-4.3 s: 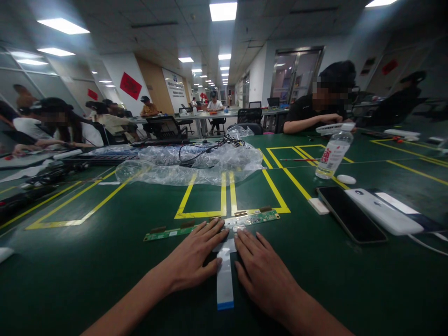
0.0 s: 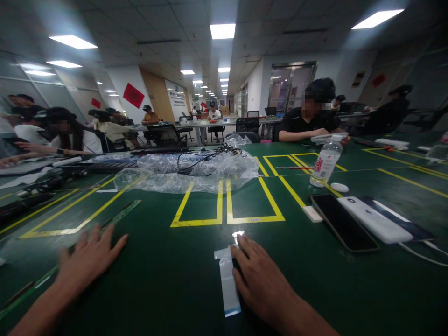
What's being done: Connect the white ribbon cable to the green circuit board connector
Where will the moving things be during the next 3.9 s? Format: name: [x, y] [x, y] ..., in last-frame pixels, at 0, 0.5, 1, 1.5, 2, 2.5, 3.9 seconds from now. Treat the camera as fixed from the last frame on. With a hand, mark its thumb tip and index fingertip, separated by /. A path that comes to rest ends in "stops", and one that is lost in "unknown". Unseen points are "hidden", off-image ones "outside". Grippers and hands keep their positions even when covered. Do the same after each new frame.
long green circuit board: [81, 247] [88, 248] [104, 240] [155, 237] [214, 228] [219, 230] [220, 231]
left hand: [123, 234]/[116, 225] [104, 238]/[98, 240] [117, 242]/[115, 240] [169, 248]/[171, 229] [220, 251]/[228, 230] [226, 254]/[234, 232] [225, 256]/[233, 233]
right hand: [235, 270]/[229, 246] [235, 271]/[229, 246] [235, 271]/[229, 246] [235, 271]/[229, 247] [234, 270]/[229, 246] [236, 266]/[234, 244] [243, 256]/[237, 250]

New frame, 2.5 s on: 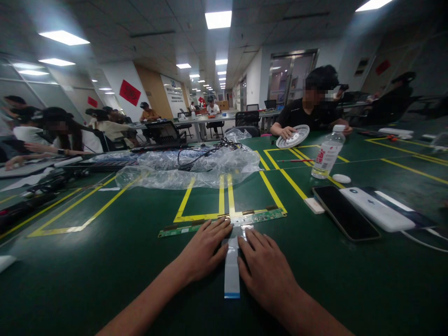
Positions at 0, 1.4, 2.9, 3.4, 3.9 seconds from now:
long green circuit board: [221, 223] [223, 224] [139, 244] [113, 249] [83, 254]
white ribbon cable: [232, 261] [239, 262] [166, 260] [156, 256] [148, 252]
left hand: [229, 246]/[236, 225] [228, 248]/[235, 226] [151, 259]/[152, 238] unknown
right hand: [239, 257]/[236, 237] [245, 247]/[240, 242] [243, 250]/[236, 246] [242, 250]/[236, 246] [243, 251]/[238, 251]

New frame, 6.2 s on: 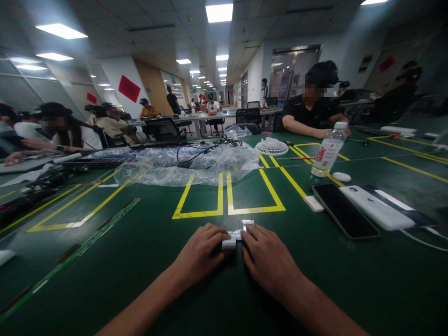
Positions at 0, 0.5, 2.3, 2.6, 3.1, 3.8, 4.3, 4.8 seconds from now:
long green circuit board: [81, 249] [81, 249] hidden [195, 223] [222, 218] stops
white ribbon cable: [232, 240] [229, 238] [234, 256] [234, 255] [232, 254] [231, 257] stops

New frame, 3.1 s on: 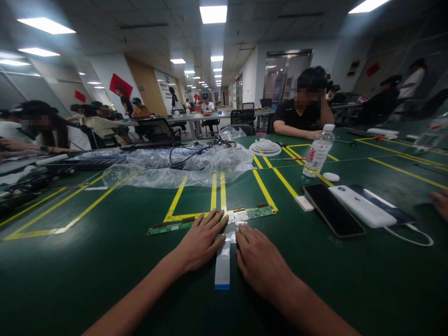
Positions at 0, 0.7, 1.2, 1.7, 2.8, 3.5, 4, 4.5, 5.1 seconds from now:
long green circuit board: [212, 220] [212, 221] [212, 221] [212, 222] [211, 222] [143, 240] [78, 247] [73, 250] [66, 253]
white ribbon cable: [224, 256] [223, 259] [225, 260] [226, 260] [225, 261] [173, 250] [122, 237] [150, 242] [188, 249]

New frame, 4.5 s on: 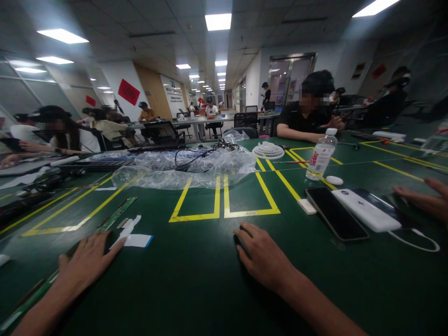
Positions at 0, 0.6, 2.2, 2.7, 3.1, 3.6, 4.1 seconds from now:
long green circuit board: [87, 246] [81, 249] hidden [86, 246] [111, 239] [124, 232] [181, 221]
white ribbon cable: [156, 241] [193, 249] [231, 255] stops

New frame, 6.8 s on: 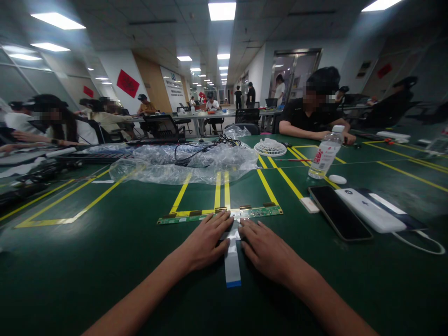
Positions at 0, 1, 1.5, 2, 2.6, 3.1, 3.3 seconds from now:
long green circuit board: [220, 216] [183, 226] [103, 235] [97, 237] [86, 240] stops
white ribbon cable: [232, 253] [203, 255] [138, 234] [153, 236] [173, 238] [230, 251] [231, 252]
left hand: [230, 240]/[236, 217] [200, 238]/[200, 221] [129, 237]/[121, 226] unknown

